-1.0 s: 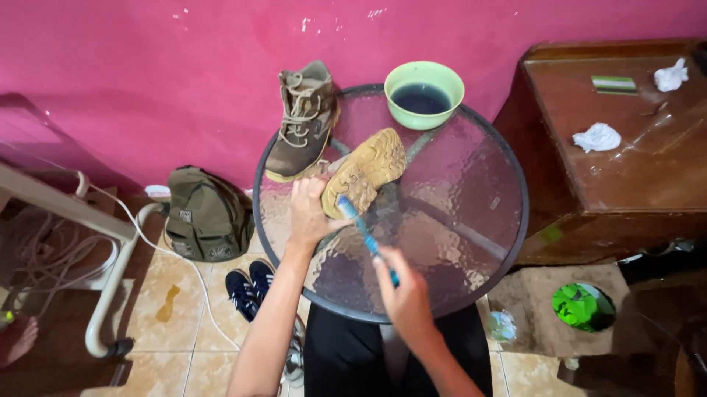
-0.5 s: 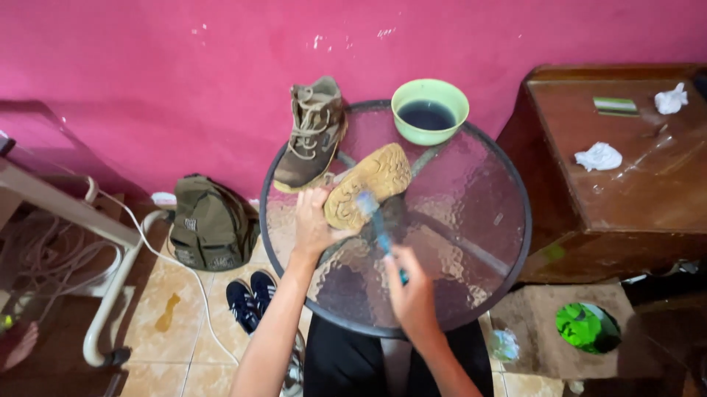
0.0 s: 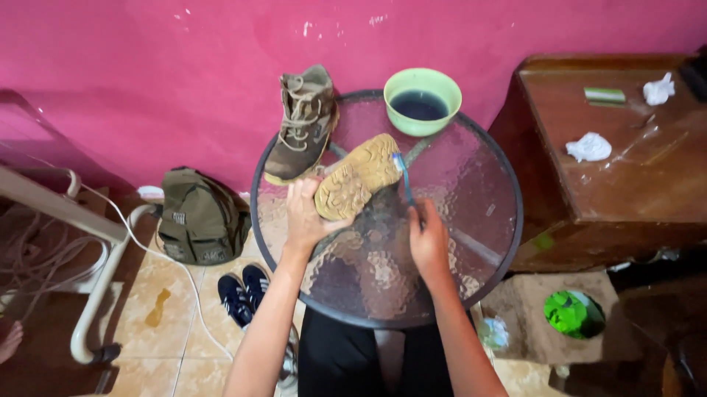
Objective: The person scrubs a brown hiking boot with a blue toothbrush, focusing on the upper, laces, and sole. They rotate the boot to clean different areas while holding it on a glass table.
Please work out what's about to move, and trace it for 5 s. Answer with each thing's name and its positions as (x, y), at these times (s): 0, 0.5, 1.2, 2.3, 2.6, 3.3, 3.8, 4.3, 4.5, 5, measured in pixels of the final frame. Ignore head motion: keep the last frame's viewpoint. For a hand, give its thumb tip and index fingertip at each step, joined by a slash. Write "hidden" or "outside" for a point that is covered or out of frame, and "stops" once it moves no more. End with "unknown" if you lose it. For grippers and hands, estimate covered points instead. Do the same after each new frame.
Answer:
blue toothbrush: (408, 189) (406, 190) (410, 180) (408, 167) (409, 177) (412, 171) (416, 186) (415, 177) (410, 163) (416, 182)
left hand: (356, 217)/(322, 181) (357, 218)/(323, 182) (357, 221)/(323, 186) (356, 213)/(320, 183) (354, 211)/(319, 183) (353, 205)/(314, 179) (353, 205)/(315, 179) (351, 203)/(311, 176) (352, 204)/(312, 176) (355, 205)/(311, 162)
right hand: (411, 208)/(413, 202) (408, 208)/(416, 200) (413, 196)/(416, 190) (407, 184)/(407, 177) (414, 195)/(417, 186) (414, 186)/(415, 183) (420, 203)/(422, 195) (418, 192)/(418, 190) (412, 176)/(412, 174) (417, 196)/(419, 193)

